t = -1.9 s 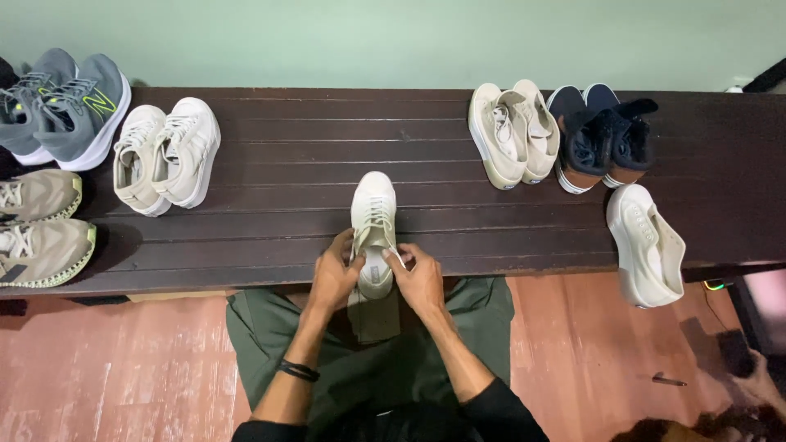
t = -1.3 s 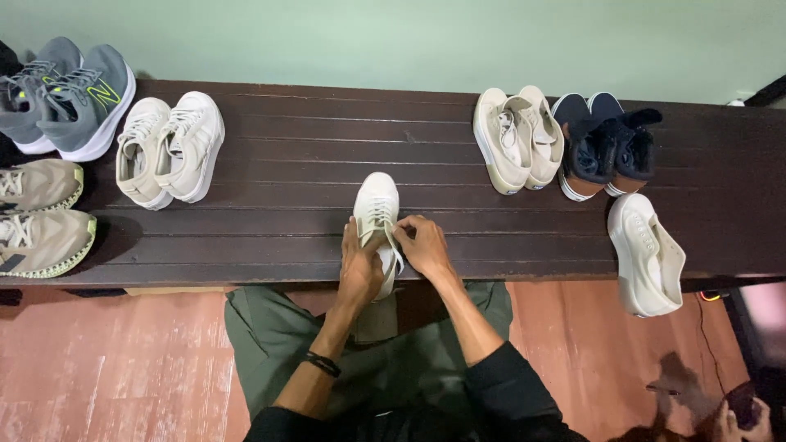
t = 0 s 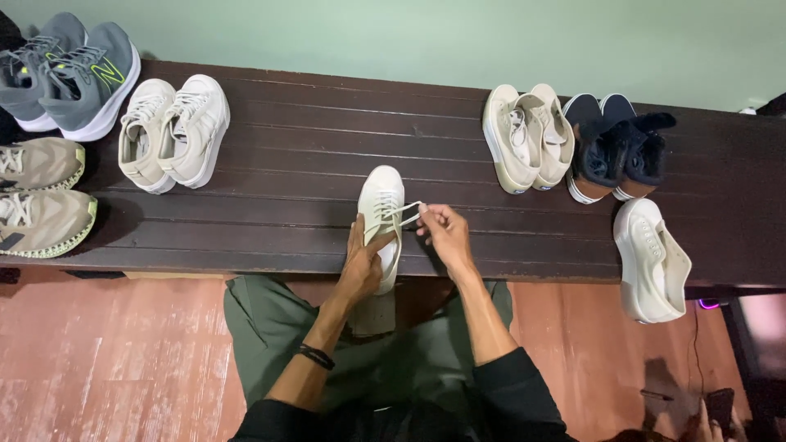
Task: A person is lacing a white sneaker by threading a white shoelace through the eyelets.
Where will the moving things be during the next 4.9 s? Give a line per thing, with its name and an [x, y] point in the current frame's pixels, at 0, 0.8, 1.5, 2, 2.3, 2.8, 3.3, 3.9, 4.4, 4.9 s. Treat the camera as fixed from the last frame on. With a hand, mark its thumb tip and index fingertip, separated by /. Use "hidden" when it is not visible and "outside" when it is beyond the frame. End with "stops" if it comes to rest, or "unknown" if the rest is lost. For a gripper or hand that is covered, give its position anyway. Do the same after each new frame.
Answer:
white shoelace: [395, 214] [402, 209] [387, 213] [389, 217] [394, 220] [387, 231] [391, 222] [388, 225] [389, 221] [391, 206]
left hand: [373, 258]/[399, 235] [371, 257]/[398, 234] [368, 248]/[370, 228] [370, 244]/[365, 242] [387, 263]/[386, 258] [369, 262]/[379, 261] [312, 268]/[337, 286] [260, 240]/[267, 263] [306, 239]/[309, 236] [373, 242]/[368, 233]
right hand: [421, 209]/[421, 212] [448, 191]/[441, 202] [385, 241]/[400, 227] [405, 225]/[413, 208] [419, 224]/[410, 236] [386, 273]/[385, 289] [443, 243]/[427, 254] [476, 214]/[472, 227] [433, 228]/[435, 225] [399, 241]/[403, 225]

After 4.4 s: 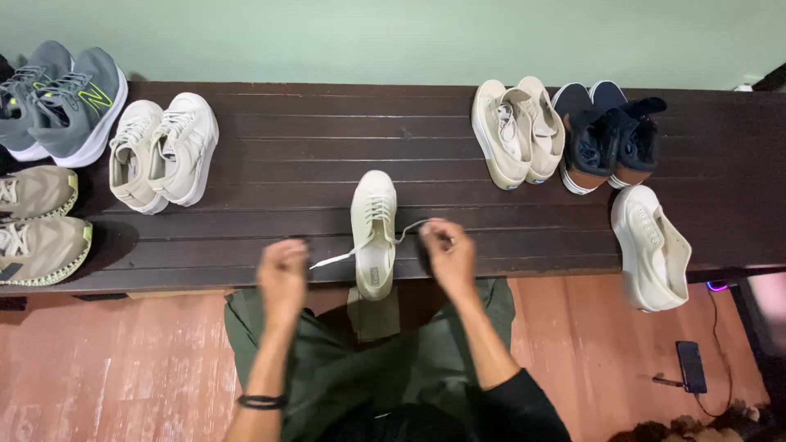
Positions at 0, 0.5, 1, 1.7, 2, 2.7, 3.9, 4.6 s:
white shoelace: [377, 226] [377, 211] [377, 211] [377, 211] [377, 211] [377, 211] [382, 211] [387, 211]
left hand: [296, 250]/[299, 246] [363, 248]/[359, 239] [357, 243]/[357, 241] [360, 244]/[357, 237] [353, 247]/[352, 238] [360, 252]/[354, 249] [404, 241]/[394, 225] [402, 241]/[394, 223]
right hand: [423, 230]/[425, 226] [390, 245]/[393, 228] [400, 241]/[394, 224] [394, 233]/[392, 228] [398, 234]/[395, 231] [386, 244]/[398, 225] [399, 215]/[399, 212] [394, 222]/[395, 216]

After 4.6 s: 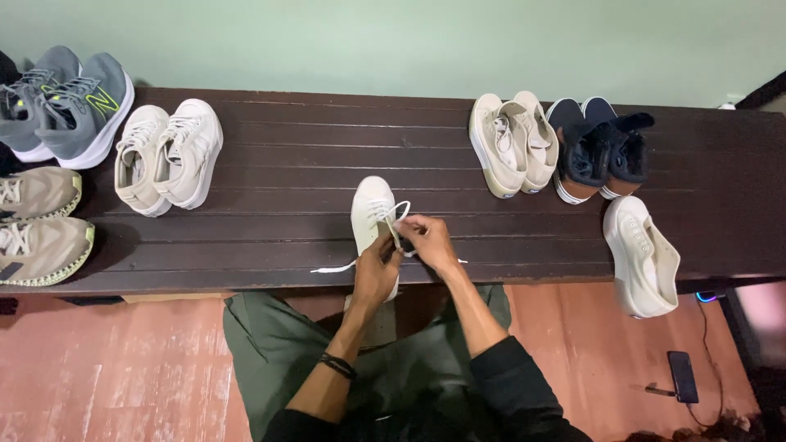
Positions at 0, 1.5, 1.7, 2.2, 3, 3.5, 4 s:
right hand: [396, 227]/[396, 222] [401, 217]/[402, 218] [392, 224]/[394, 224] [393, 226]/[393, 222] [409, 211]/[407, 215] [428, 190]/[426, 192] [394, 220]/[397, 215]

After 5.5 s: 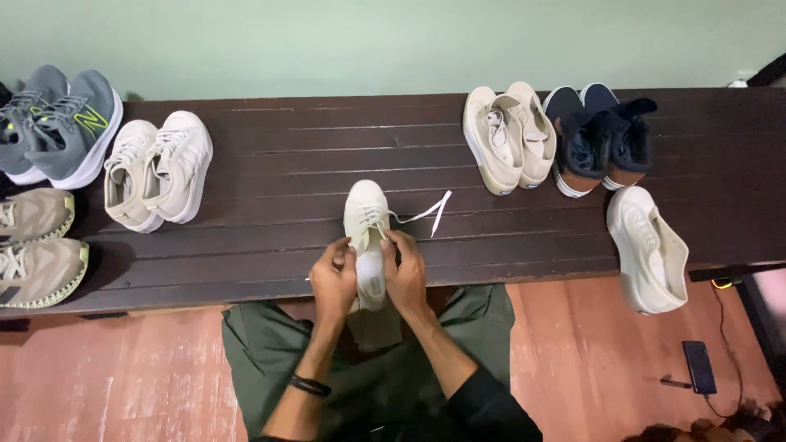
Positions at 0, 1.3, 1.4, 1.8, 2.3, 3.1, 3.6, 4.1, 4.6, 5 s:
left hand: [350, 250]/[349, 240] [356, 244]/[351, 234] [355, 245]/[351, 236] [356, 245]/[352, 237] [361, 242]/[352, 227] [355, 229]/[355, 227] [362, 225]/[362, 221] [358, 231]/[357, 229] [357, 239]/[355, 233] [347, 223]/[349, 219]

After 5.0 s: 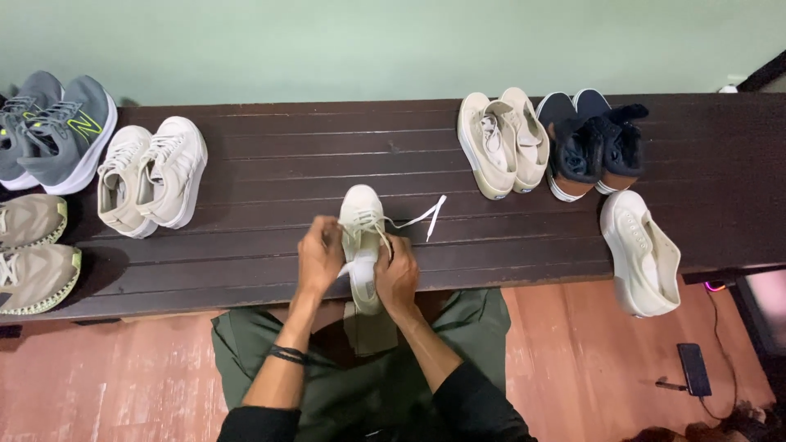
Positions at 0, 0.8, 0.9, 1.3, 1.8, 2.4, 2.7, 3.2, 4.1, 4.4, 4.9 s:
left hand: [341, 229]/[343, 225] [352, 233]/[349, 234] [340, 225]/[341, 227] [310, 218]/[301, 211] [356, 234]/[352, 238] [333, 226]/[304, 210] [358, 252]/[342, 214] [348, 252]/[344, 223] [349, 247]/[348, 229] [350, 246]/[347, 235] [350, 253]/[348, 229]
right hand: [386, 244]/[383, 235] [386, 243]/[382, 237] [386, 244]/[382, 237] [386, 243]/[383, 236] [385, 245]/[383, 238] [386, 245]/[383, 237] [385, 244]/[383, 236] [391, 245]/[387, 238] [386, 249]/[374, 220] [383, 249]/[380, 227] [382, 249]/[384, 230]

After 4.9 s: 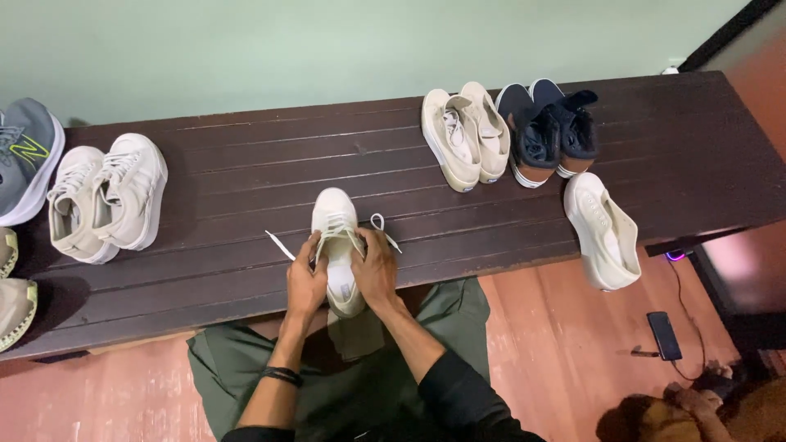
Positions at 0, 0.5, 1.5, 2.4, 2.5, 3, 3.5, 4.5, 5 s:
white shoelace: [338, 227] [338, 227] [338, 227] [335, 226] [335, 225] [335, 227] [337, 248] [336, 235] [336, 234]
left hand: [323, 257]/[320, 233] [323, 258]/[319, 231] [323, 261]/[319, 236] [326, 259]/[318, 245] [326, 256]/[316, 253] [323, 242]/[321, 254] [334, 277]/[340, 272] [325, 251]/[320, 251] [321, 256]/[316, 240]
right hand: [356, 250]/[356, 231] [356, 249]/[356, 233] [356, 249]/[357, 232] [349, 248]/[362, 246] [340, 253]/[360, 258] [352, 242]/[354, 251] [351, 276]/[349, 280] [343, 252]/[354, 235] [353, 248]/[353, 235]

